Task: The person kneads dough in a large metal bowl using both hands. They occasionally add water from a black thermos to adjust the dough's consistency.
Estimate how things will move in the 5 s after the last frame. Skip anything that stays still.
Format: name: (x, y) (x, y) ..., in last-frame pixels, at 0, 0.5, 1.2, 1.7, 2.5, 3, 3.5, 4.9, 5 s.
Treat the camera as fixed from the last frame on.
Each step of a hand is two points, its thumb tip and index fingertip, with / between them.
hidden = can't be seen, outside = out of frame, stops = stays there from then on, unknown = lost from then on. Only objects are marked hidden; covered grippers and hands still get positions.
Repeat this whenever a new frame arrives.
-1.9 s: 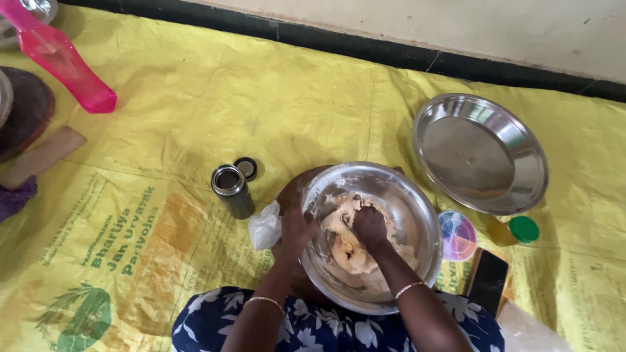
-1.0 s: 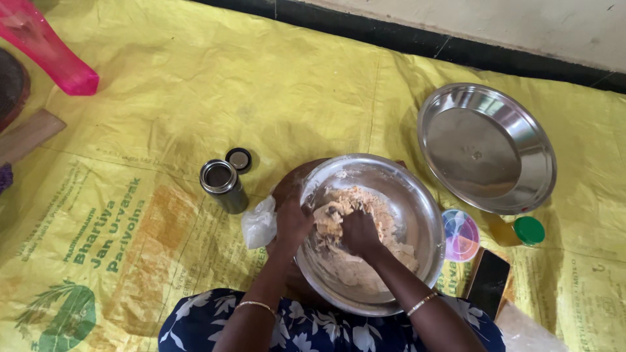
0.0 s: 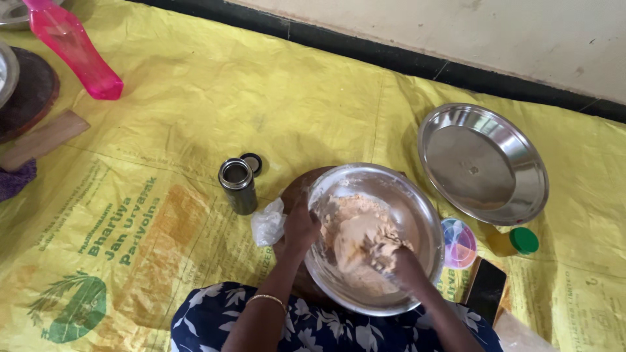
lump of pale orange dough: (360, 239) (352, 244) (346, 240) (352, 244) (350, 224) (359, 224) (358, 232) (362, 228) (360, 235)
right hand: (372, 273)/(380, 252) (339, 257)/(356, 245) (335, 225)/(346, 221) (359, 284)/(361, 281) (336, 224)/(350, 219) (371, 240)/(370, 223) (356, 252)/(359, 241) (364, 252)/(369, 230) (378, 280)/(371, 258)

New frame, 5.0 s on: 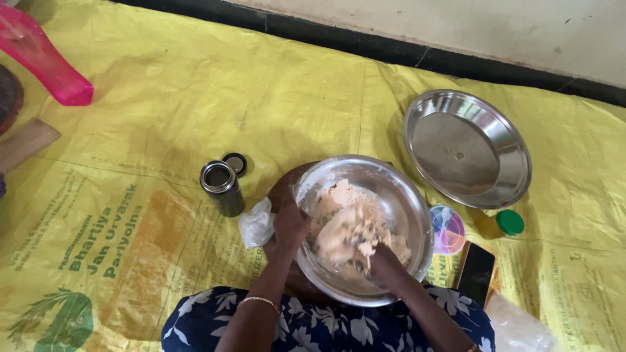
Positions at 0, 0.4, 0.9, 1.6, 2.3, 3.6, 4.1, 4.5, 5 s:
lump of pale orange dough: (350, 227) (343, 233) (343, 233) (339, 235) (344, 236) stops
right hand: (370, 270)/(361, 249) (345, 251)/(353, 237) (331, 240)/(338, 230) (336, 232)/(346, 230) (359, 230)/(369, 217) (391, 222)/(382, 210) (366, 228)/(374, 212) (390, 220)/(380, 210) (368, 227)/(368, 211)

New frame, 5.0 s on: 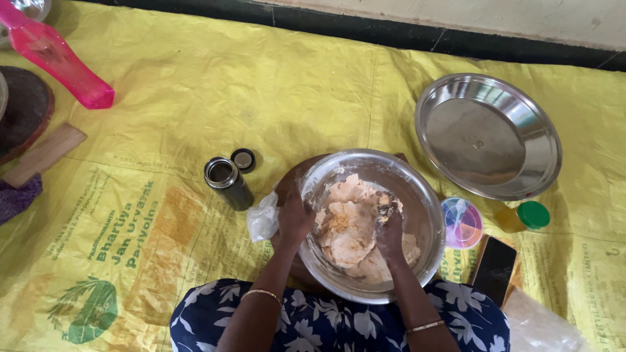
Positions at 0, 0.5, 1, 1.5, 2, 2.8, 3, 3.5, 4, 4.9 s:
left hand: (308, 206)/(294, 177) (308, 205)/(293, 177) (307, 204)/(293, 179) (308, 204)/(293, 177) (308, 204)/(293, 179) (311, 208)/(295, 175) (310, 205)/(295, 176) (309, 203)/(295, 175) (309, 205)/(294, 176) (346, 199)/(357, 207)
right hand: (379, 217)/(379, 200) (379, 211)/(380, 204) (379, 218)/(391, 203) (375, 222)/(380, 205) (372, 227)/(377, 218) (393, 224)/(397, 197) (390, 207)/(394, 189) (392, 202)/(387, 194) (383, 208)/(382, 197) (401, 229)/(377, 189)

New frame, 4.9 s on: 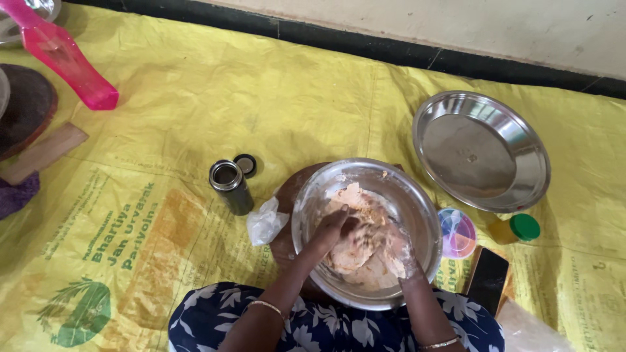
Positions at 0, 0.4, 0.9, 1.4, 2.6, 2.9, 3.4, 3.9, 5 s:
left hand: (348, 210)/(358, 218) (366, 232)/(364, 225) (344, 221)/(354, 216) (391, 245)/(386, 215) (396, 253)/(379, 225) (386, 226)/(371, 206) (361, 201)/(368, 210) (377, 221)/(371, 227) (362, 217)/(366, 210)
right hand: (404, 240)/(380, 201) (389, 239)/(361, 205) (388, 224)/(402, 210) (393, 215)/(377, 195) (406, 219)/(393, 197) (400, 224)/(390, 198) (421, 194)/(388, 179) (410, 190)/(382, 174) (395, 199)/(390, 197)

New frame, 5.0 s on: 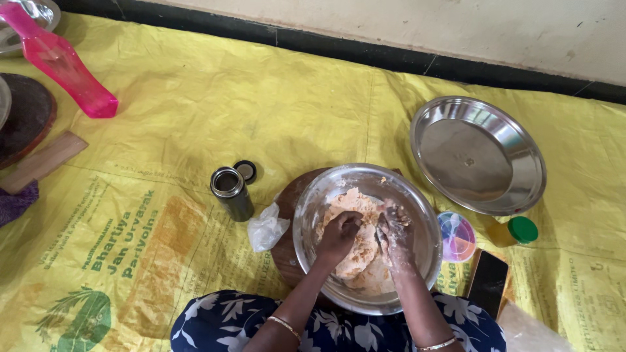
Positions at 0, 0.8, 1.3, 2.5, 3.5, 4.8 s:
left hand: (357, 225)/(360, 217) (356, 211)/(362, 196) (347, 211)/(355, 222) (339, 213)/(345, 206) (358, 216)/(346, 200) (366, 239)/(370, 232)
right hand: (389, 205)/(384, 204) (380, 239)/(374, 205) (347, 232)/(353, 209) (401, 220)/(396, 205) (369, 231)/(357, 213) (385, 215)/(379, 196)

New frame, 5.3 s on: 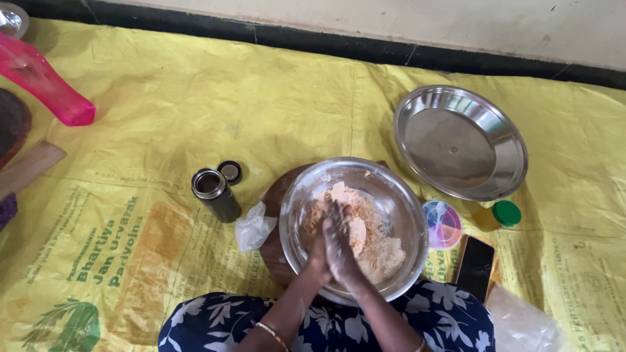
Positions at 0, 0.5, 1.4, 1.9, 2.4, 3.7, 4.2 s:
left hand: (312, 215)/(336, 210) (347, 222)/(354, 226) (339, 216)/(345, 223) (348, 222)/(348, 221) (361, 234)/(355, 231) (334, 213)/(341, 212) (352, 230)/(353, 231)
right hand: (333, 233)/(339, 197) (387, 199)/(362, 185) (382, 200)/(355, 187) (386, 200)/(356, 192) (381, 207)/(355, 204) (372, 212)/(359, 217) (382, 208)/(355, 198)

